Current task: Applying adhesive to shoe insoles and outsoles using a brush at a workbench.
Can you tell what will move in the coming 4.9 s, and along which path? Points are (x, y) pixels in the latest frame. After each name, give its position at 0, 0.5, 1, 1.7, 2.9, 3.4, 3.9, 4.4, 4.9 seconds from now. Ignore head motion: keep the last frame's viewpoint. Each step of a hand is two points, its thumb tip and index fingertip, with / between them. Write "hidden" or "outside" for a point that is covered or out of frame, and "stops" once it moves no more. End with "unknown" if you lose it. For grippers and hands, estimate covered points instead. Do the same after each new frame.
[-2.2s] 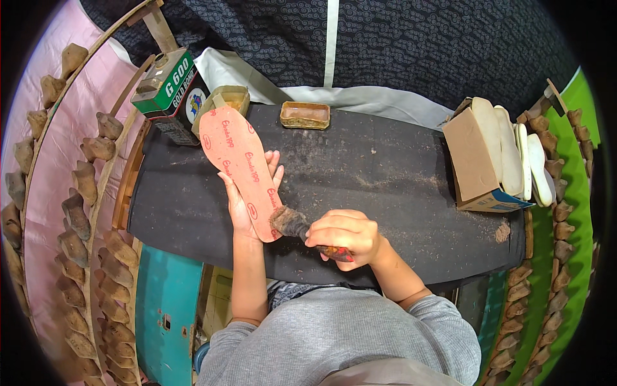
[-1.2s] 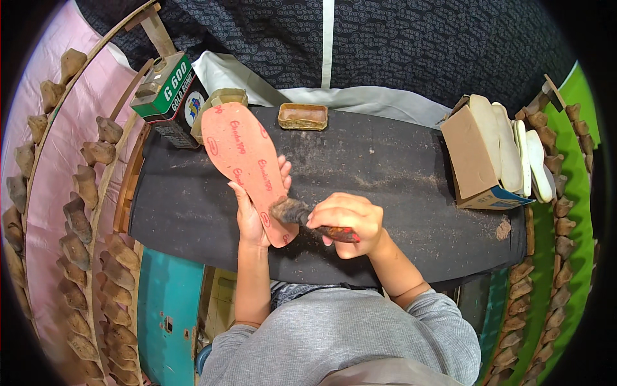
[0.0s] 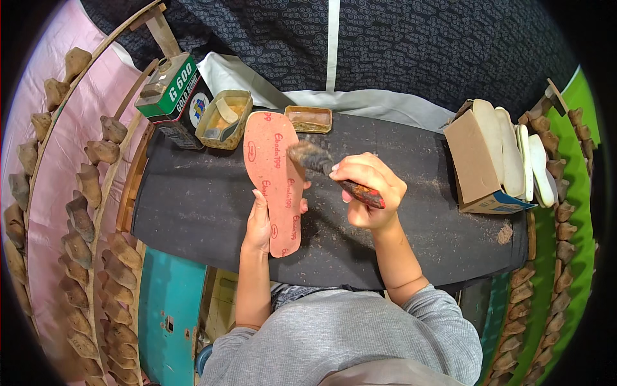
pink insole with red lettering: (277, 183) (277, 185) (278, 188) (278, 187) (258, 178) (241, 169) (231, 168) (228, 166) (223, 171)
glue brush with dark red handle: (334, 172) (327, 179) (327, 167) (328, 168) (300, 231) (304, 249) (303, 244) (311, 234) (308, 238)
left hand: (249, 187)/(293, 175) (252, 188)/(294, 176) (250, 190)/(292, 178) (250, 188)/(292, 177) (231, 179)/(274, 164) (213, 174)/(248, 147) (204, 177)/(235, 145) (202, 177)/(230, 144) (197, 182)/(226, 147)
right hand: (340, 183)/(338, 174) (330, 194)/(329, 179) (337, 181)/(332, 165) (339, 181)/(332, 169) (309, 243)/(299, 234) (313, 260)/(303, 251) (315, 260)/(303, 251) (323, 252)/(312, 242) (317, 253)/(309, 243)

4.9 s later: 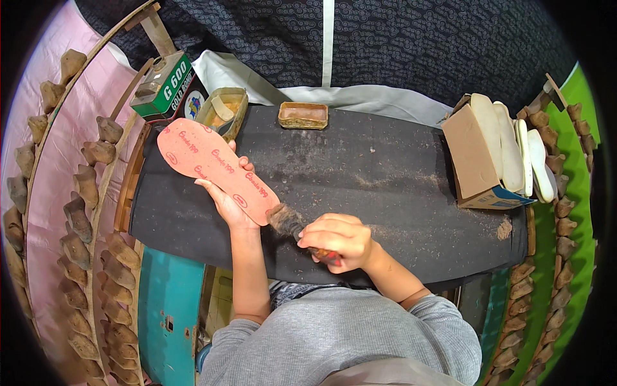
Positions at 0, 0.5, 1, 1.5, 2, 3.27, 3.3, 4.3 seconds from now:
pink insole with red lettering: (219, 169) (213, 172) (226, 172) (231, 172) (230, 171) (219, 175) (220, 175) (256, 182)
glue brush with dark red handle: (304, 234) (320, 214) (313, 227) (316, 215) (311, 240) (308, 235) (305, 236) (314, 112)
left hand: (193, 180)/(221, 144) (186, 185)/(212, 146) (195, 180)/(227, 144) (205, 173)/(238, 142) (204, 177)/(236, 145) (192, 187)/(217, 152) (192, 186)/(218, 151) (229, 190)/(261, 169)
right hand: (313, 250)/(305, 240) (329, 231)/(320, 220) (325, 237)/(315, 230) (329, 226)/(319, 218) (324, 247)/(313, 241) (324, 244)/(313, 235) (323, 245)/(310, 237) (325, 112)/(317, 104)

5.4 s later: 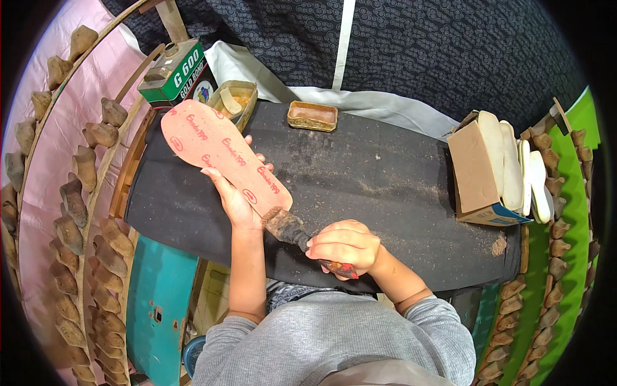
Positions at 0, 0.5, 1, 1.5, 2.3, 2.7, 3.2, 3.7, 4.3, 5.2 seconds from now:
pink insole with red lettering: (228, 159) (216, 165) (225, 165) (225, 165) (230, 164) (236, 166) (236, 166) (253, 166) (259, 167) (267, 171)
glue brush with dark red handle: (308, 243) (320, 238) (333, 218) (327, 227) (329, 234) (326, 236) (325, 236) (326, 218) (311, 232) (318, 237)
left hand: (200, 170)/(231, 138) (189, 178)/(223, 143) (192, 174)/(227, 141) (195, 174)/(228, 141) (198, 175)/(232, 140) (204, 172)/(242, 142) (207, 171)/(246, 144) (225, 171)/(262, 146) (231, 171)/(272, 152) (240, 173)/(280, 158)
right hand: (316, 261)/(312, 250) (327, 255)/(323, 242) (334, 240)/(334, 228) (334, 245)/(331, 235) (334, 247)/(330, 235) (330, 249)/(326, 237) (329, 250)/(326, 238) (329, 238)/(327, 224) (319, 249)/(313, 239) (327, 250)/(318, 239)

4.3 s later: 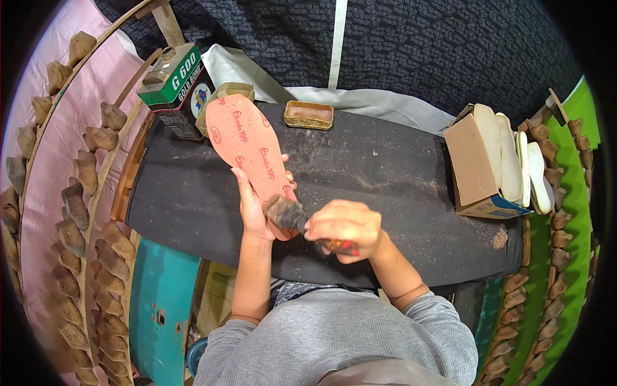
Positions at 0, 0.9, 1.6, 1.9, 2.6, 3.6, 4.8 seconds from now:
pink insole with red lettering: (256, 165) (265, 168) (289, 182) (291, 184) (275, 186) (287, 206) outside
glue brush with dark red handle: (308, 225) (315, 229) (342, 178) (344, 116) (318, 116) (312, 121) hidden
left hand: (229, 169)/(270, 150) (238, 171)/(278, 155) (261, 185)/(301, 178) (264, 184)/(303, 182) (252, 185)/(289, 177) (274, 216)/(277, 195) outside
right hand: (317, 244)/(311, 233) (326, 245)/(315, 233) (346, 190)/(342, 177) (351, 132)/(348, 117) (330, 121)/(323, 113) (298, 217)/(300, 187) outside

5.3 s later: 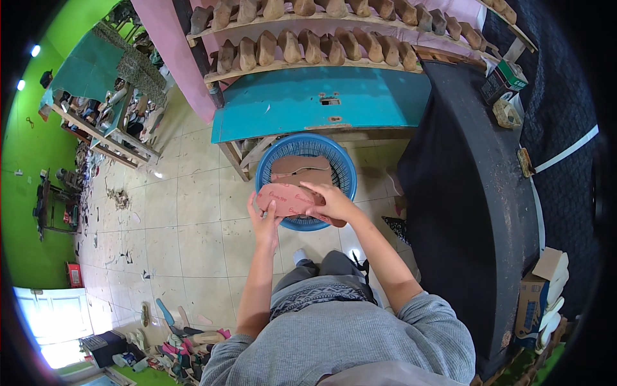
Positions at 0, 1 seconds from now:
left hand: (274, 202)/(256, 194) (288, 217)/(275, 209)
right hand: (309, 211)/(303, 181) (314, 214)/(310, 197)

